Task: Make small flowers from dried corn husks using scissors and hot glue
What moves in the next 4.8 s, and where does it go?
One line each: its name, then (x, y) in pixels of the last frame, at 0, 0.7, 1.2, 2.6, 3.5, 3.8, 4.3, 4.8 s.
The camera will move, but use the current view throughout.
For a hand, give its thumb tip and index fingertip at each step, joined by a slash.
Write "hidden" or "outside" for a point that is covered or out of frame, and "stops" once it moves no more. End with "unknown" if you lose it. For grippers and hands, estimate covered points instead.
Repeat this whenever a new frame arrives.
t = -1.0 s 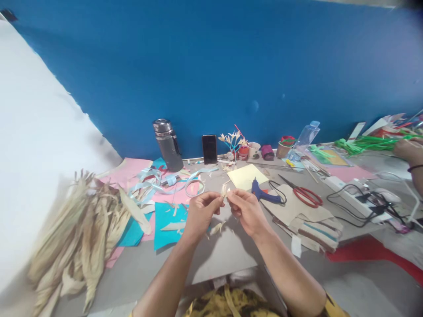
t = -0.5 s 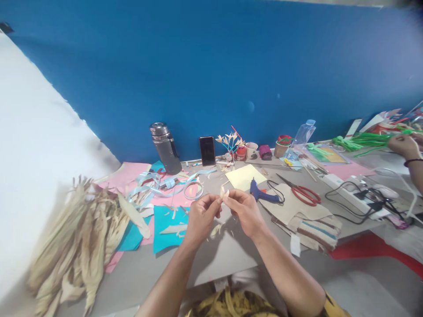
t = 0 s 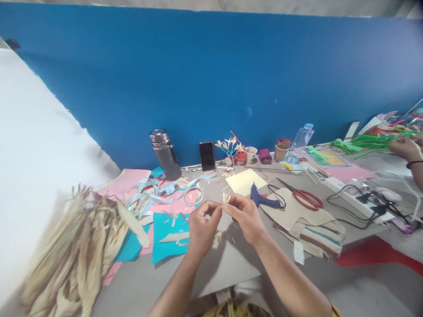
small bunch of corn husk petals: (225, 201) (225, 204) (229, 205) (231, 209) (227, 208) (226, 208) (228, 210) (227, 212)
left hand: (221, 207)/(222, 212) (222, 210)/(221, 214) (226, 212)/(225, 215) (227, 213)/(228, 217) (226, 214)/(226, 217) (224, 214)/(224, 216) (227, 218)/(227, 219) (226, 219)/(228, 222)
right hand: (223, 204)/(227, 209) (227, 206)/(228, 207) (231, 202)/(231, 204) (233, 200)/(234, 206) (236, 200)/(235, 205) (242, 198)/(240, 204) (231, 204)/(234, 210) (229, 205)/(231, 211)

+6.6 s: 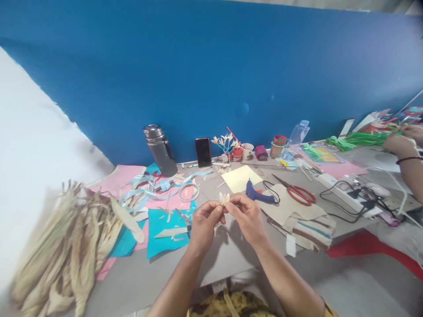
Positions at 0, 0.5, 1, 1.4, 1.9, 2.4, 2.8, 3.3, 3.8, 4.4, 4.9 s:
small bunch of corn husk petals: (224, 200) (220, 198) (215, 196) (219, 198) (218, 200) (214, 204) (215, 208) (223, 205) (243, 199) (239, 210) (232, 211)
left hand: (222, 206)/(224, 211) (219, 204)/(218, 209) (216, 203)/(217, 205) (218, 204)/(221, 210) (220, 207)/(219, 214) (216, 207)/(217, 213) (219, 213)/(219, 220) (222, 211)/(222, 220) (210, 217)/(211, 222) (207, 224)/(210, 231) (211, 227)/(210, 236)
right hand: (227, 204)/(227, 208) (224, 205)/(221, 207) (219, 205)/(216, 204) (223, 203)/(221, 206) (222, 206)/(220, 209) (221, 208)/(218, 211) (222, 211)/(219, 211) (223, 214)/(224, 216) (239, 203)/(242, 205) (237, 217)/(240, 220) (230, 220)/(233, 222)

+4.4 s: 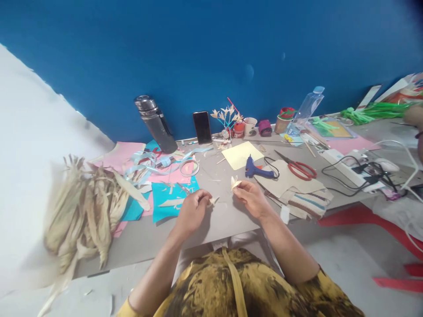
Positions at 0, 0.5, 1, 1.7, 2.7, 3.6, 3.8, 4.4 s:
small bunch of corn husk petals: (235, 183) (229, 185) (221, 187) (223, 187) (223, 181) (222, 184) (220, 187) (220, 193)
single corn husk petal: (213, 201) (210, 199) (208, 195) (206, 192) (210, 184) (218, 189) (217, 192) (217, 199)
left hand: (205, 196)/(208, 202) (209, 199)/(208, 206) (201, 193)/(206, 193) (205, 188)/(207, 191) (213, 189)/(211, 193) (220, 192)/(215, 193) (219, 193)/(214, 194) (214, 198)/(214, 201)
right hand: (234, 190)/(237, 192) (227, 192)/(230, 195) (217, 195)/(221, 196) (221, 194)/(224, 196) (219, 188)/(222, 191) (219, 188)/(223, 190) (218, 191)/(221, 194) (222, 196)/(222, 193)

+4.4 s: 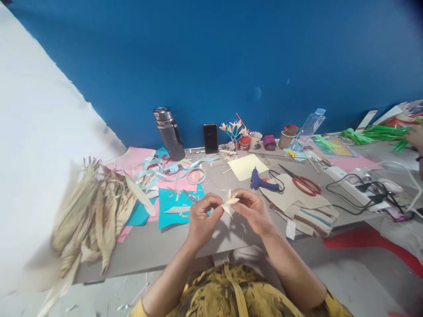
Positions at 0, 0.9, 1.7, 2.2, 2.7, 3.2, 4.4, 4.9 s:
small bunch of corn husk petals: (229, 202) (230, 204) (214, 189) (222, 190) (223, 192) (221, 197) (210, 190) (205, 193)
single corn husk petal: (226, 208) (228, 208) (214, 191) (222, 193) (235, 193) (235, 196) hidden hidden
left hand: (223, 206)/(223, 210) (224, 207)/(228, 208) (211, 192)/(211, 190) (221, 193)/(220, 194) (219, 196)/(221, 198) (218, 195)/(219, 199) (212, 192)/(210, 194) (206, 194)/(205, 196)
right hand: (232, 205)/(231, 202) (232, 202)/(233, 204) (228, 201)/(227, 200) (222, 192)/(224, 200) (238, 197)/(239, 205) (241, 201)/(238, 204) (294, 174)/(292, 177) unknown

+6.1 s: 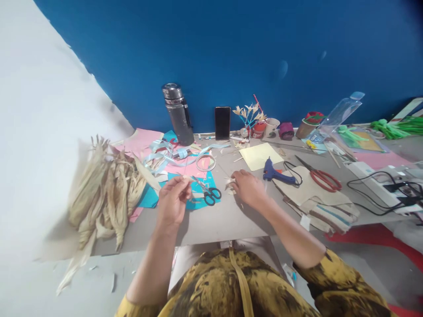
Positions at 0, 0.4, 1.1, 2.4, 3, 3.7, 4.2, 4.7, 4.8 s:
small bunch of corn husk petals: (188, 179) (186, 180) hidden (196, 181) (191, 185) (196, 186) (208, 184) (266, 184) (263, 196)
small black-handled scissors: (208, 193) (208, 193) (208, 193) (213, 198) (210, 201) (207, 196) (206, 190) stops
right hand: (234, 183)/(233, 181) (226, 180)/(224, 181) (237, 174)/(233, 174) (213, 212)/(217, 213) (209, 212)/(219, 217) (212, 201)/(215, 198) (212, 190)/(211, 183) (267, 184)/(267, 190) (265, 198)/(265, 203)

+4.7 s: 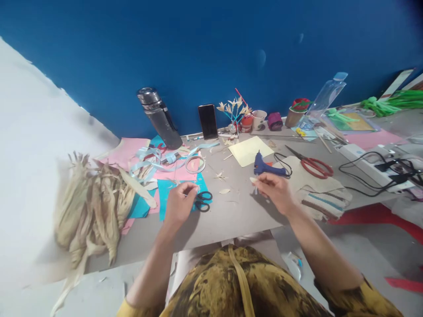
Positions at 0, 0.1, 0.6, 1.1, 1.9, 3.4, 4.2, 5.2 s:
small bunch of corn husk petals: (254, 180) (253, 193) (244, 201) (229, 185) (225, 186) (227, 192) (207, 184) (227, 171)
blue hot glue gun: (266, 168) (266, 168) (266, 168) (266, 168) (266, 168) (266, 168) (265, 167) (263, 190)
left hand: (199, 190)/(199, 191) (209, 193)/(211, 194) (222, 189)/(224, 193) (228, 188)/(224, 190) (227, 193)/(222, 195) (229, 196)/(224, 201) (209, 191)/(205, 194) (229, 177)/(227, 177)
right hand: (254, 181)/(256, 187) (254, 195)/(255, 199) (248, 201)/(247, 205) (233, 189)/(233, 190) (226, 194)/(227, 192) (231, 187)/(233, 189) (268, 172)/(268, 167) (261, 199)/(264, 196)

